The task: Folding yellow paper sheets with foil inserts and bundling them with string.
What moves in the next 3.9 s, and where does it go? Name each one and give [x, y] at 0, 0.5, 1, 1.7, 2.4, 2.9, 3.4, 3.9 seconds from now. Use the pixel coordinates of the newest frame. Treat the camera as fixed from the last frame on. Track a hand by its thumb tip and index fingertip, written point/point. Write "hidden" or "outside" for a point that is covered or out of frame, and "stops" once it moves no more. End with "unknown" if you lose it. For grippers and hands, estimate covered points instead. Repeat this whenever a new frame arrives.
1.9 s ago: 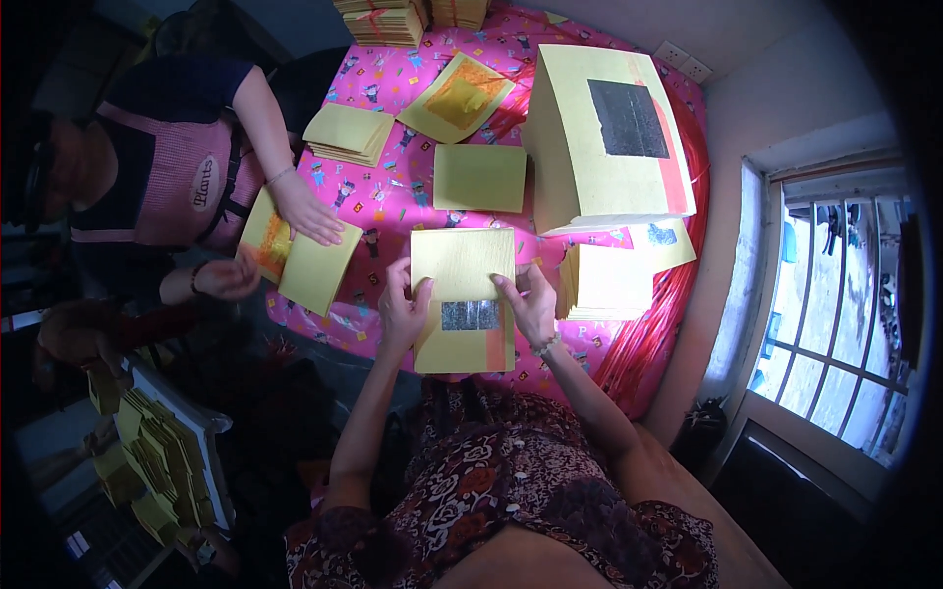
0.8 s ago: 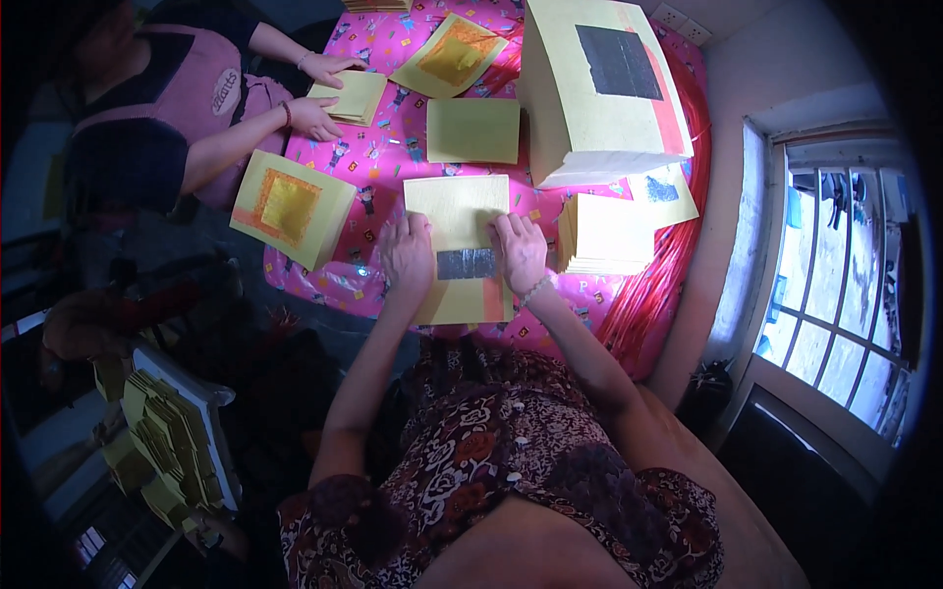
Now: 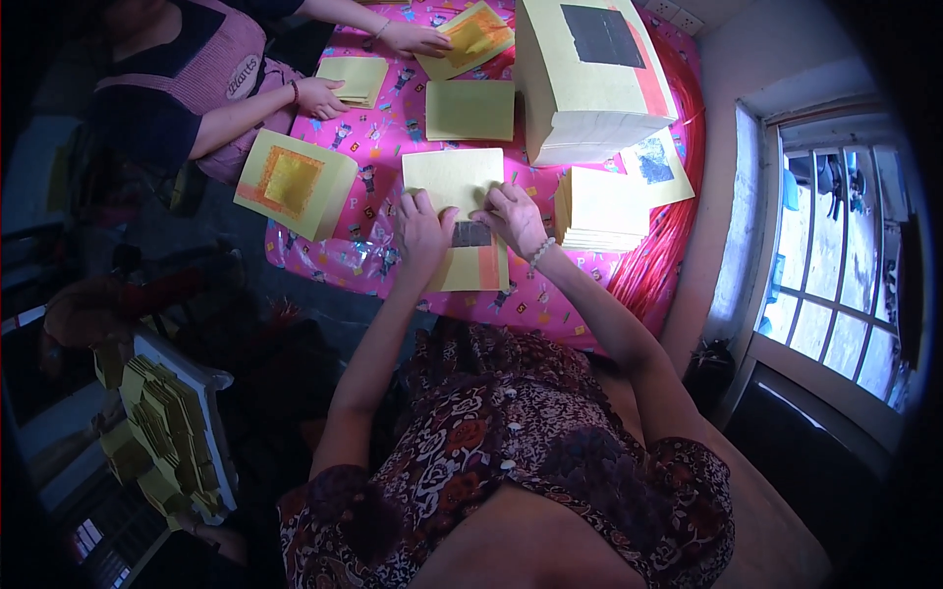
folded yellow paper sheet: [452, 180] [453, 182] [450, 180] [452, 175] [587, 201] [579, 209] [575, 213] [566, 219]
stack of folded yellow papers: [603, 209] [603, 209] [603, 209] [603, 209] [603, 209] [578, 222] [573, 221] [563, 224]
left hand: [454, 210]/[423, 198] [440, 212]/[419, 190] [417, 216]/[416, 194] [407, 199]/[386, 194] [556, 218]/[544, 194] [554, 220]/[539, 208] [556, 217]/[527, 223] [556, 211]/[509, 208]
right hand: [479, 217]/[491, 205] [486, 214]/[494, 209] [464, 223]/[467, 202] [467, 219]/[465, 210] [619, 205]/[630, 181] [610, 213]/[619, 188] [597, 219]/[606, 222] [597, 206]/[610, 196]

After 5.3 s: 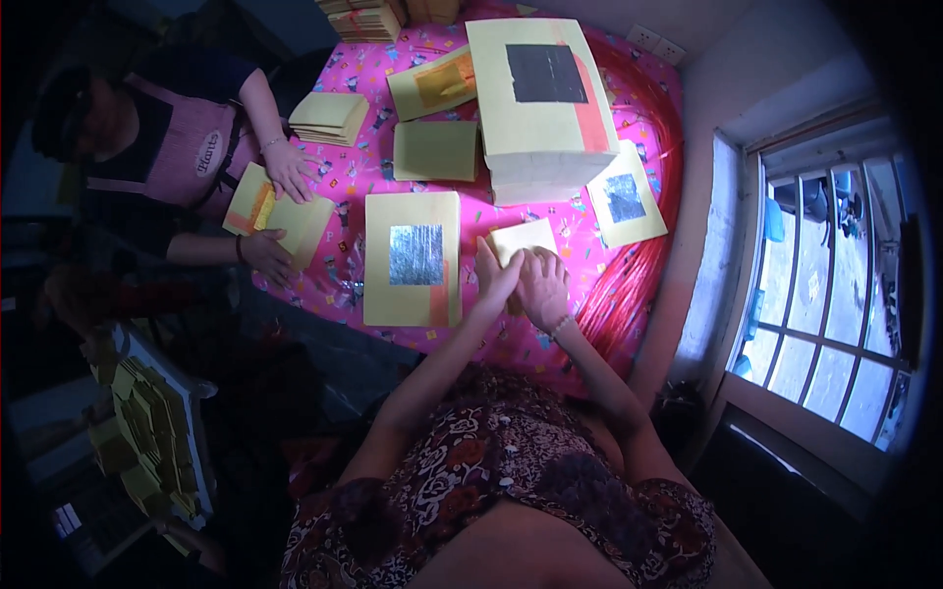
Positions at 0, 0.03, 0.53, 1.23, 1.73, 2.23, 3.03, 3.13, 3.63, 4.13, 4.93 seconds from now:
stack of folded yellow papers: [523, 250] [519, 249] [518, 254] [514, 243] [516, 246] [540, 245] [540, 245] [540, 245] [540, 245] [504, 249] [531, 261]
stack of folded yellow papers: [435, 150] [435, 150] [435, 150] [440, 161] [438, 163] [398, 126] [466, 312] [475, 315] [582, 261] [553, 253] [546, 261]
left hand: [512, 250]/[479, 235] [513, 252]/[475, 231] [411, 158]/[402, 120] [441, 160]/[454, 132] [434, 165]/[444, 152] [390, 146]/[375, 104] [465, 310]/[492, 247] [477, 320]/[504, 255] [494, 211]/[491, 197] [516, 266]/[493, 245] [535, 264]/[503, 255]
right hand: [513, 279]/[526, 248] [514, 279]/[527, 249] [538, 270]/[546, 251] [566, 274]/[571, 261] [567, 275]/[570, 261] [560, 267]/[562, 254] [493, 321]/[520, 230] [502, 329]/[531, 239] [610, 267]/[599, 250] [583, 254]/[567, 254] [562, 270]/[578, 250]

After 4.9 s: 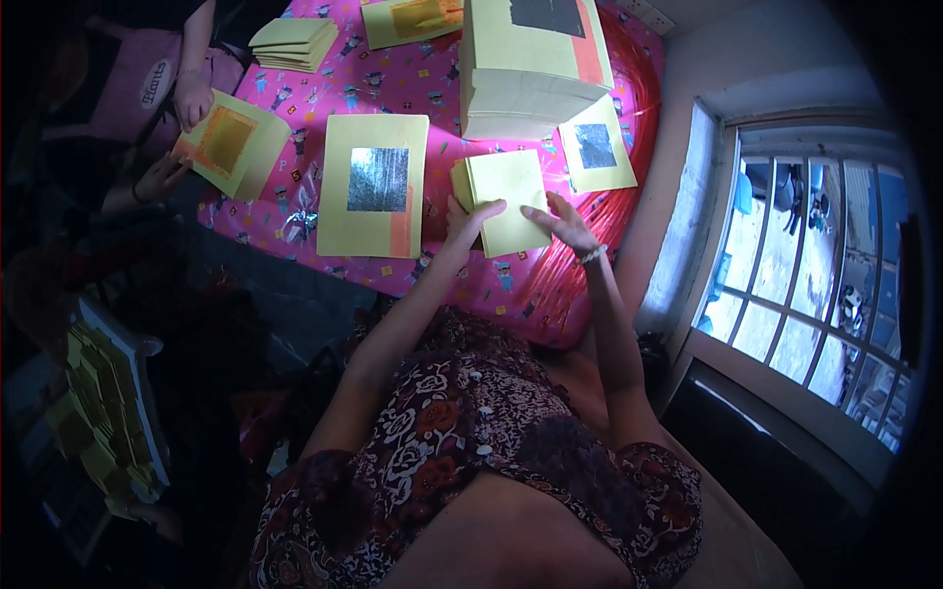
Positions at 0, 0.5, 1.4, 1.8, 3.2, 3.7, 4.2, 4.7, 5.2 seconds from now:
stack of folded yellow papers: [494, 202] [490, 200] [488, 202] [489, 209] [469, 208] [467, 199] [454, 195] [458, 198] [476, 199]
stack of folded yellow papers: [510, 202] [496, 199] [491, 201] [491, 207] hidden hidden hidden hidden hidden
left hand: [499, 203]/[464, 195] [485, 199]/[490, 198] [482, 200]/[488, 197] [472, 184]/[473, 183] [466, 181]/[443, 165] [453, 119]/[455, 131] [464, 136]/[463, 158] [459, 134]/[458, 157] [449, 124]/[448, 145]
right hand: [526, 211]/[542, 195] [509, 203]/[495, 206] [506, 192]/[489, 195] [502, 175]/[484, 175] [488, 178]/[462, 174] [544, 241]/[532, 232] [492, 240]/[472, 224] [498, 244]/[484, 229] [536, 241]/[517, 229]

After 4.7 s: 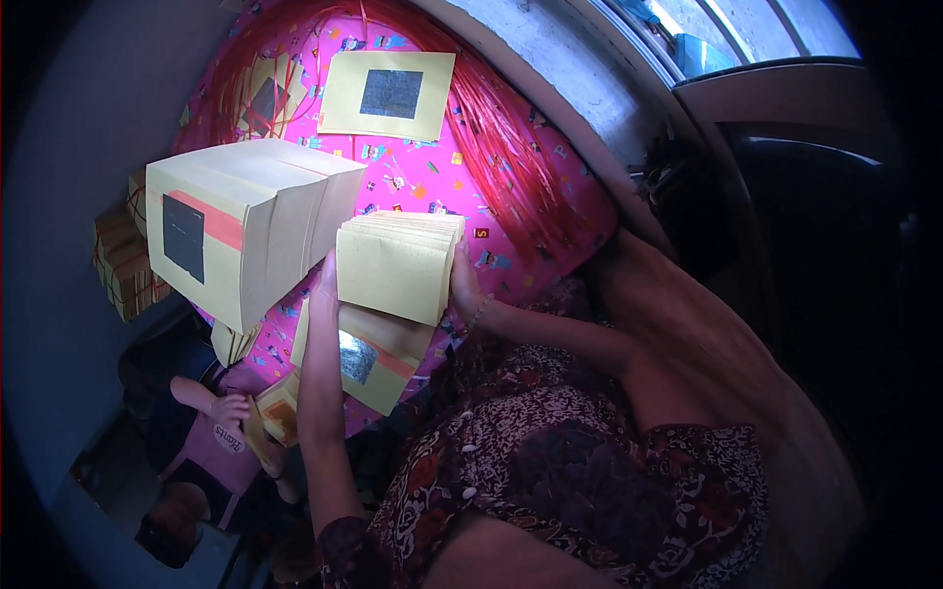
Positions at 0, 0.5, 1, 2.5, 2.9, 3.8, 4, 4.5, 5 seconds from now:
red plastic string: hidden hidden hidden [450, 54] [432, 25] [362, 250] [340, 336] [343, 279] [397, 238]
left hand: [338, 236]/[365, 236] [318, 260]/[344, 254] [384, 280]/[403, 255] [415, 288]/[410, 267] [415, 311]/[376, 304] [200, 296]/[200, 290] [221, 348]/[218, 336] [312, 357]/[308, 322] [378, 303]/[385, 284]
right hand: [466, 237]/[452, 231] [479, 202]/[464, 204] [393, 204]/[404, 220] [436, 55]/[448, 53] [424, 23]/[437, 23] [494, 177]/[503, 166] [425, 337]/[426, 314] [349, 195]/[352, 203] [390, 173]/[410, 180]

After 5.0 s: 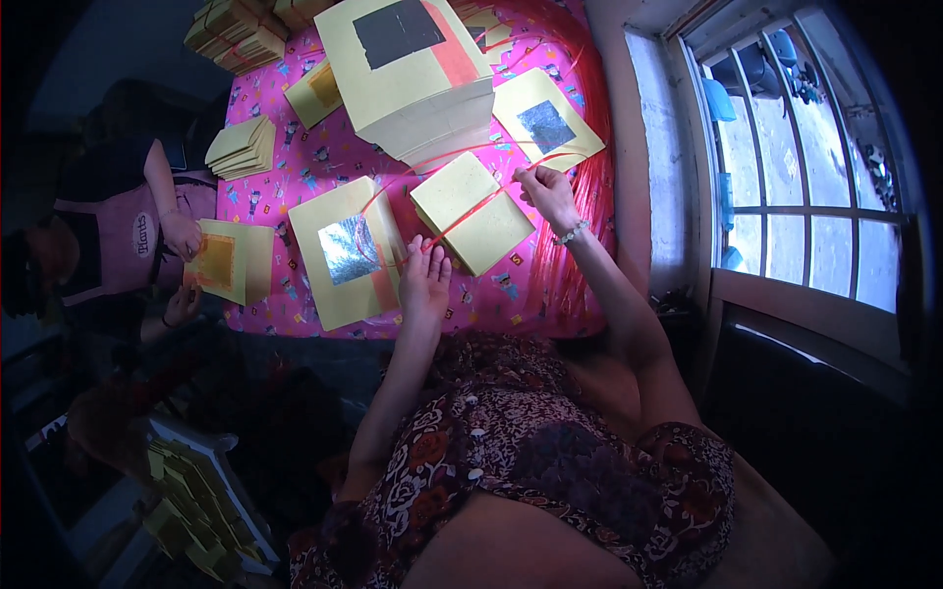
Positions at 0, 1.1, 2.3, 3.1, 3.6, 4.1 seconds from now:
stack of folded yellow papers: [470, 214] [476, 233] [497, 240] [479, 233] stops
red plastic string: [471, 212] [481, 237] [433, 165] [511, 203] [473, 189] [487, 210]
left hand: [408, 243]/[416, 237] [431, 253]/[442, 253] [422, 215]/[442, 221] [480, 215]/[481, 216] [489, 218]/[486, 220] [486, 214]/[493, 209]
right hand: [517, 168]/[519, 186] [491, 201]/[490, 207] [522, 194]/[518, 200] [513, 219]/[518, 214] [485, 210]/[485, 201] [501, 229]/[507, 222]

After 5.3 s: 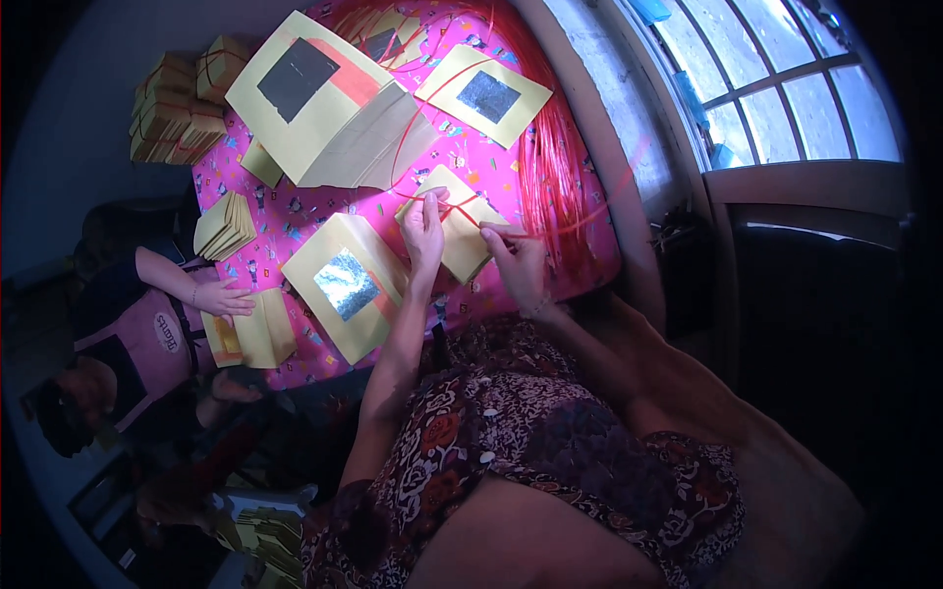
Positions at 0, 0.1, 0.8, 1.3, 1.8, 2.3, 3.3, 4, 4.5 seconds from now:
stack of folded yellow papers: [457, 222] [457, 222] [457, 222] [457, 222] [457, 222] [454, 234] [482, 225] [472, 244] [468, 246]
red plastic string: [458, 209] [459, 211] [454, 220] [454, 225] [449, 228] [445, 238] [468, 220] [468, 242] [466, 243]
left hand: [428, 194]/[440, 189] [429, 193]/[440, 187] [412, 175]/[419, 178] [401, 182]/[408, 181] [410, 193]/[416, 194] [423, 201]/[424, 204] [419, 207]/[427, 207] [420, 251]/[430, 245] [418, 251]/[424, 248]
right hand: [484, 232]/[482, 228] [486, 246]/[480, 244] [494, 260]/[490, 272] [502, 268]/[493, 278] [493, 264]/[488, 270] [492, 262]/[492, 266] [534, 196]/[526, 193] [526, 228]/[526, 227] [519, 226]/[524, 222]

